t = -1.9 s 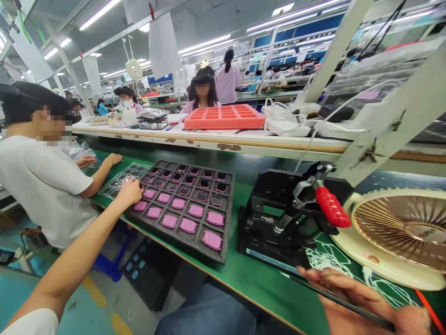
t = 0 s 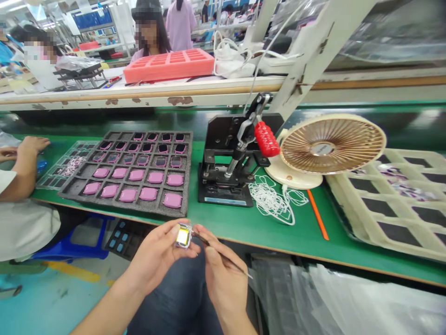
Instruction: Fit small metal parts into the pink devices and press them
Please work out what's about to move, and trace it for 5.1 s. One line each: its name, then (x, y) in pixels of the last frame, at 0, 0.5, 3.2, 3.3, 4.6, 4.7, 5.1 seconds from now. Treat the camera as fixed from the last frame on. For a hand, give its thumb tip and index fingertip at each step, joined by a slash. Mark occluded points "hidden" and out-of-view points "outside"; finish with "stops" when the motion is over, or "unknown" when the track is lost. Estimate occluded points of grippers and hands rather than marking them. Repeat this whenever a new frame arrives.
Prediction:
pink watch-like device with yellow battery: (183, 236) (205, 259) hidden (227, 288) (220, 285) stops
black tweezers: (222, 255) (317, 220) outside outside hidden hidden hidden
left hand: (181, 226)/(191, 222) (197, 249)/(203, 239) unknown
right hand: (208, 250)/(210, 245) (296, 202)/(292, 202) outside/(444, 202) outside/(398, 210) (392, 216)/(411, 219) (396, 217)/(415, 220) (396, 217)/(409, 218)

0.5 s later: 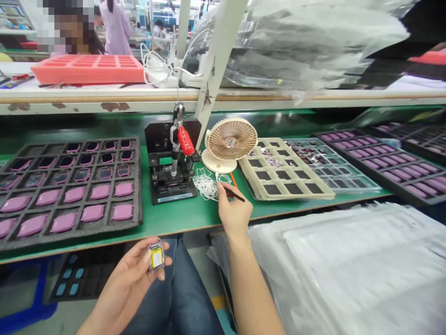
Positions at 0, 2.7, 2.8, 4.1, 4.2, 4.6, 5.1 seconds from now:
pink watch-like device with yellow battery: (157, 256) hidden (178, 272) (175, 273) (175, 272) (176, 271) (183, 262)
black tweezers: (232, 193) (307, 171) (297, 175) hidden hidden hidden (238, 190)
right hand: (219, 183)/(219, 183) (294, 152)/(274, 166) (279, 163)/(262, 175) (266, 179)/(273, 178) (267, 179)/(274, 178) (267, 179)/(272, 178) (224, 185)/(218, 194)

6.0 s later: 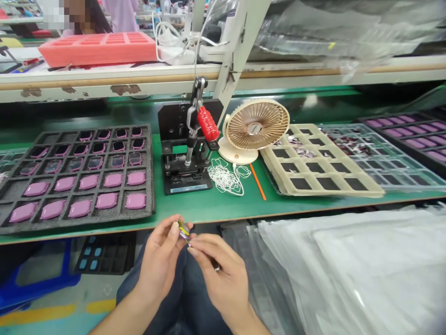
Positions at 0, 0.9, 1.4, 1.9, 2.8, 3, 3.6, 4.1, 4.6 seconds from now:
pink watch-like device with yellow battery: (184, 232) (194, 255) (213, 278) (234, 303) (206, 277) (199, 263) (201, 263) (195, 256) (202, 245)
pink back cover: hidden hidden hidden outside (223, 268) (210, 268) (203, 263) (196, 255) (203, 244)
black tweezers: (215, 266) outside outside hidden outside (244, 306) (236, 308) (221, 284) hidden
left hand: (177, 225)/(178, 217) (185, 260)/(185, 240) unknown
right hand: (193, 247)/(189, 244) (190, 270)/(195, 239) outside outside (225, 282)/(224, 274) (212, 283)/(213, 274) (210, 279)/(206, 269) (201, 268)/(203, 256) (208, 247)/(213, 265)

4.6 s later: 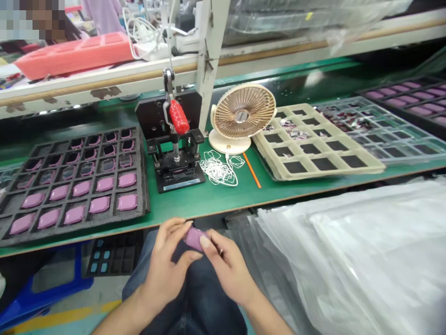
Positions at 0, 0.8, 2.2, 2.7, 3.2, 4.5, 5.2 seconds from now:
pink watch-like device: hidden hidden (195, 187) (94, 198) (9, 208) stops
pink watch-like device with yellow battery: (194, 238) (182, 184) hidden hidden hidden hidden hidden
pink watch-like device with yellow battery: (127, 161) (127, 161) (127, 161) (127, 161) (127, 161) (120, 157) (156, 225)
pink back cover: (195, 237) (183, 183) hidden hidden hidden hidden hidden
black tweezers: hidden hidden (211, 206) hidden hidden (210, 195) (191, 250)
red-handled press lever: (178, 116) (183, 85) (158, 48) (158, 48) (108, 66) (168, 117) (168, 117)
left hand: (193, 248)/(193, 229) (182, 187)/(186, 182) (184, 180)/(180, 164) (187, 178)/(178, 163) (185, 180)/(178, 165) (123, 153)/(123, 153) (157, 223)/(157, 210)
right hand: (199, 239)/(206, 257) (182, 91)/(162, 57) (190, 197)/(188, 181) outside/(1, 202) outside/(19, 63) (213, 172)/(203, 181) (176, 234)/(163, 233)

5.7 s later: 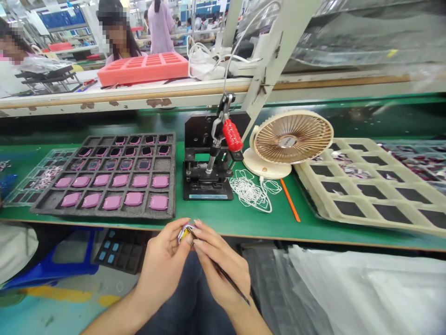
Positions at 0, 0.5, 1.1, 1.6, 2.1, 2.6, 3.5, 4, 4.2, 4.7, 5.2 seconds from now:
pink watch-like device with yellow battery: (186, 234) (190, 237) (198, 241) (217, 251) (206, 260) (216, 249) (202, 239) (204, 254) (214, 270) (243, 316) outside
black tweezers: (223, 272) (225, 276) (275, 198) (392, 152) (421, 153) outside (231, 268) (227, 263) (239, 294) hidden hidden
left hand: (195, 235)/(190, 220) (198, 235)/(195, 222) (200, 237)/(202, 227) (220, 248)/(224, 240) (207, 254)/(211, 243) (212, 243)/(217, 232) (202, 245)/(196, 228) (202, 259)/(203, 243) (209, 269)/(209, 250) (249, 312)/(246, 298) outside/(269, 323)
right hand: (201, 251)/(195, 244) (203, 251)/(197, 245) (261, 188)/(258, 186) (365, 158)/(354, 164) unknown

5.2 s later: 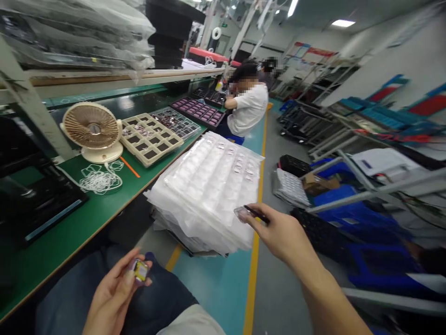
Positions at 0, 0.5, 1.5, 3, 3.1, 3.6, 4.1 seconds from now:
pink watch-like device with yellow battery: (140, 271) (113, 271) (87, 269) (93, 265) (89, 265) (88, 262) (76, 245)
pink back cover: (242, 213) (123, 253) (89, 267) (93, 263) (89, 263) (89, 260) (76, 244)
black tweezers: (256, 214) (145, 238) (116, 270) (113, 269) (111, 263) (106, 233) hidden
left hand: (135, 266)/(137, 250) (108, 269)/(119, 253) (89, 280)/(84, 256) (87, 268)/(92, 255) (85, 263)/(91, 257) (79, 271)/(84, 250) (66, 251)/(78, 232)
right hand: (235, 218)/(237, 217) (126, 248)/(129, 254) (99, 272)/(90, 266) (101, 264)/(107, 270) (97, 265)/(108, 268) (84, 246)/(110, 256) (82, 209)/(95, 227)

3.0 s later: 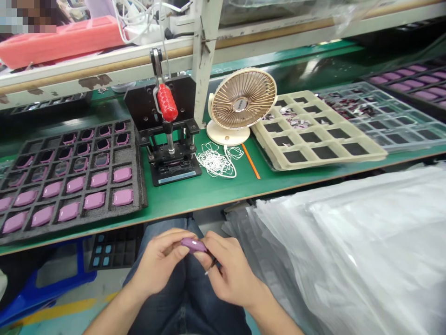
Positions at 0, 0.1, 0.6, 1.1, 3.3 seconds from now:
pink watch-like device with yellow battery: (193, 246) (190, 242) (194, 244) (186, 217) hidden
pink back cover: (194, 244) (191, 240) (195, 243) (187, 216) hidden
black tweezers: (209, 268) (210, 261) (215, 228) hidden hidden
left hand: (190, 245)/(194, 236) (189, 240)/(193, 236) (183, 242)/(198, 235) (179, 216)/(191, 207) (181, 173)/(179, 158)
right hand: (200, 252)/(202, 261) (196, 249)/(202, 259) (197, 228)/(209, 252) (210, 193)/(209, 214) (114, 158)/(110, 156)

